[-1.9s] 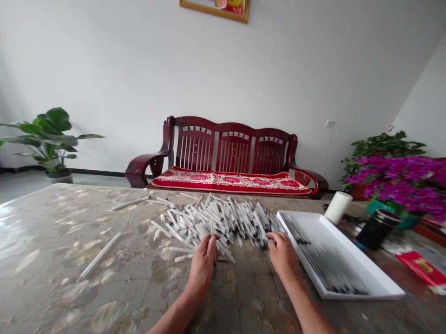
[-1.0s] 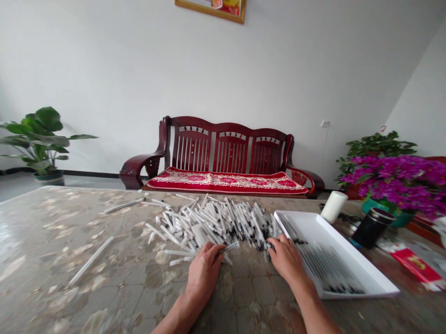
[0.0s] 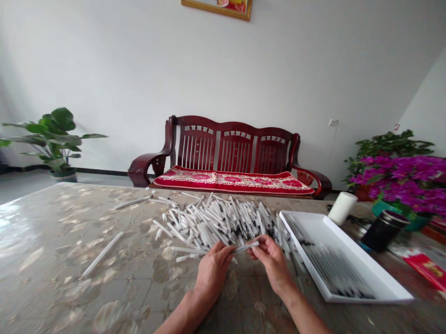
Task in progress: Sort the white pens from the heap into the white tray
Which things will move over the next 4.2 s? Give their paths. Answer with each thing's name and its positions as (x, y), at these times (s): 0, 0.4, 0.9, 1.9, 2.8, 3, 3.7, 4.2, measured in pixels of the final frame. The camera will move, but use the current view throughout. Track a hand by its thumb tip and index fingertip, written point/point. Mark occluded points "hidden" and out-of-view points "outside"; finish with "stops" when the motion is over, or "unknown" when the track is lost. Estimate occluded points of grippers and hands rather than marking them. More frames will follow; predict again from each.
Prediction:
white pen: (240, 249) (238, 251) (236, 252) (234, 247) (303, 235) (300, 233) hidden hidden
left hand: (230, 253)/(237, 252) (231, 254)/(239, 254) (227, 256)/(237, 252) (239, 253)/(239, 254) (234, 248)/(232, 248) (231, 244)/(230, 245) (232, 249)/(232, 250) (232, 245)/(232, 250)
right hand: (253, 244)/(255, 243) (251, 246)/(252, 246) (250, 247)/(250, 253) (242, 273)/(239, 273) (315, 237)/(312, 237) (314, 237)/(311, 237) (265, 232)/(265, 234) (246, 252)/(241, 250)

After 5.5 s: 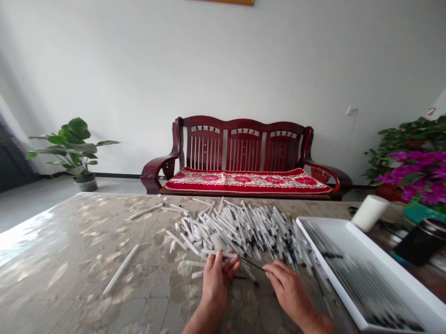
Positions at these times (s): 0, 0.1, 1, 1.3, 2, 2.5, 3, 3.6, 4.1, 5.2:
white pen: (219, 253) (219, 254) (222, 253) (226, 253) (238, 260) (238, 261) (236, 261) (237, 260) (237, 260) (248, 258)
black ink refill: (254, 264) (254, 265) (244, 255) hidden hidden hidden hidden hidden hidden hidden
left hand: (222, 251)/(222, 252) (221, 251)/(221, 253) (226, 251)/(226, 253) (228, 251)/(226, 254) (242, 258)/(238, 259) (245, 259)/(240, 261) (245, 260)/(239, 262) (247, 257)/(240, 260) (247, 259)/(241, 261) (253, 264)/(251, 267)
right hand: (269, 271)/(261, 272) (269, 271)/(261, 271) (250, 296)/(251, 277) (253, 298)/(248, 301) (262, 258)/(260, 257) (260, 258)/(257, 256) (258, 257)/(256, 264) (257, 256)/(257, 274) (257, 257)/(256, 269) (267, 253)/(267, 270)

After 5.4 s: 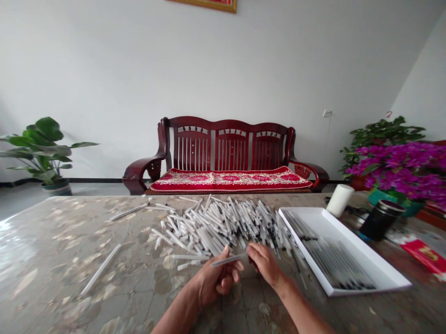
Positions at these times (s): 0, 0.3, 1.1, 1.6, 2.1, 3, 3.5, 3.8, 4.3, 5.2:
white pen: (229, 260) (230, 259) (208, 239) (209, 239) (208, 238) (210, 238) (216, 240) (218, 241) (217, 242) (227, 247)
clear pen cap: hidden hidden hidden hidden hidden (258, 226) (233, 241) (233, 241) (231, 243) hidden
left hand: (235, 247)/(242, 269) (228, 244)/(229, 251) (216, 236)/(214, 237) (218, 236)/(216, 238) (218, 236)/(216, 238) (218, 235)/(216, 237) (216, 237)/(214, 237) (217, 238)/(216, 238) (216, 239)/(215, 241) (227, 245)/(226, 246)
right hand: (246, 245)/(251, 261) (261, 240)/(257, 240) (259, 243)/(249, 236) (260, 240)/(253, 231) (270, 236)/(265, 228) (258, 226)/(255, 225) (238, 242)/(232, 239) (240, 241)/(234, 238) (238, 242)/(231, 239) (235, 255)/(235, 261)

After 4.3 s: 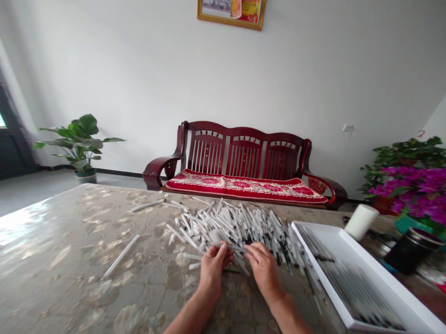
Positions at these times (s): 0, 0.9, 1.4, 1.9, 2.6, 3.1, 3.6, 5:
white pen: (229, 247) (239, 253) (244, 249) (291, 226) (310, 241) hidden hidden hidden
left hand: (229, 243)/(226, 245) (240, 251)/(237, 252) (237, 248)/(233, 247) (249, 260)/(244, 257) (246, 259)/(244, 260) (244, 260)/(242, 260) (246, 260)/(244, 260) (227, 245)/(226, 248)
right hand: (249, 250)/(242, 246) (246, 263)/(245, 269) (247, 251)/(246, 246) (290, 212)/(289, 219) (309, 230)/(309, 236) (280, 230)/(282, 231) (285, 240)/(286, 241) (289, 266)/(285, 268)

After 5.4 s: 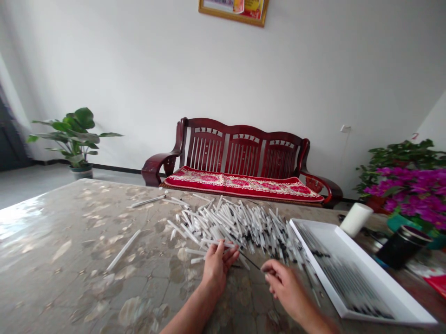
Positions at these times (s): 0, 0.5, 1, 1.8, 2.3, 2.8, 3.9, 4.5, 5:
white pen: (219, 243) (219, 243) (219, 244) (238, 249) (228, 243) (229, 244) (233, 246) stops
left hand: (225, 239)/(224, 243) (225, 240)/(224, 243) (224, 241)/(224, 243) (242, 247)/(239, 250) (234, 243)/(232, 242) (236, 244)/(233, 244) (243, 245)/(237, 247) stops
right hand: (266, 276)/(260, 274) (266, 275)/(261, 272) (268, 274)/(260, 272) (269, 242)/(266, 249) (279, 258)/(276, 255) (281, 258)/(275, 257) (253, 248)/(251, 247) (254, 249)/(250, 249) (256, 248)/(251, 254)

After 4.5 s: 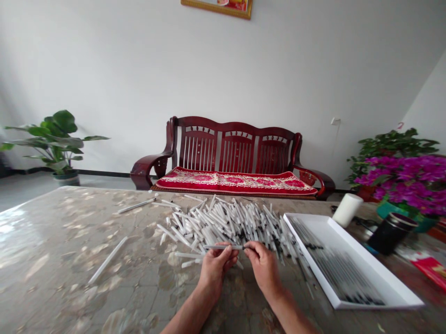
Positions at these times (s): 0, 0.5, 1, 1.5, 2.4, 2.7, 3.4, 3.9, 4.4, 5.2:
white pen: (224, 247) (227, 249) (227, 250) (228, 251) (226, 251) (227, 251) (235, 257) (238, 261) (228, 245) (231, 247)
left hand: (235, 245)/(228, 246) (237, 247)/(231, 248) (238, 249)/(233, 250) (239, 249)/(233, 251) (237, 248)/(233, 253) (239, 250)/(234, 253) (242, 251)/(243, 262) (240, 250)/(236, 257) (231, 243)/(226, 244) (231, 245)/(227, 246)
right hand: (247, 248)/(243, 248) (248, 246)/(244, 252) (246, 248)/(246, 260) (247, 248)/(247, 261) (243, 250)/(246, 263) (247, 246)/(245, 265) (253, 247)/(258, 270) (272, 242)/(269, 240) (278, 251)/(274, 246) (254, 252)/(244, 247)

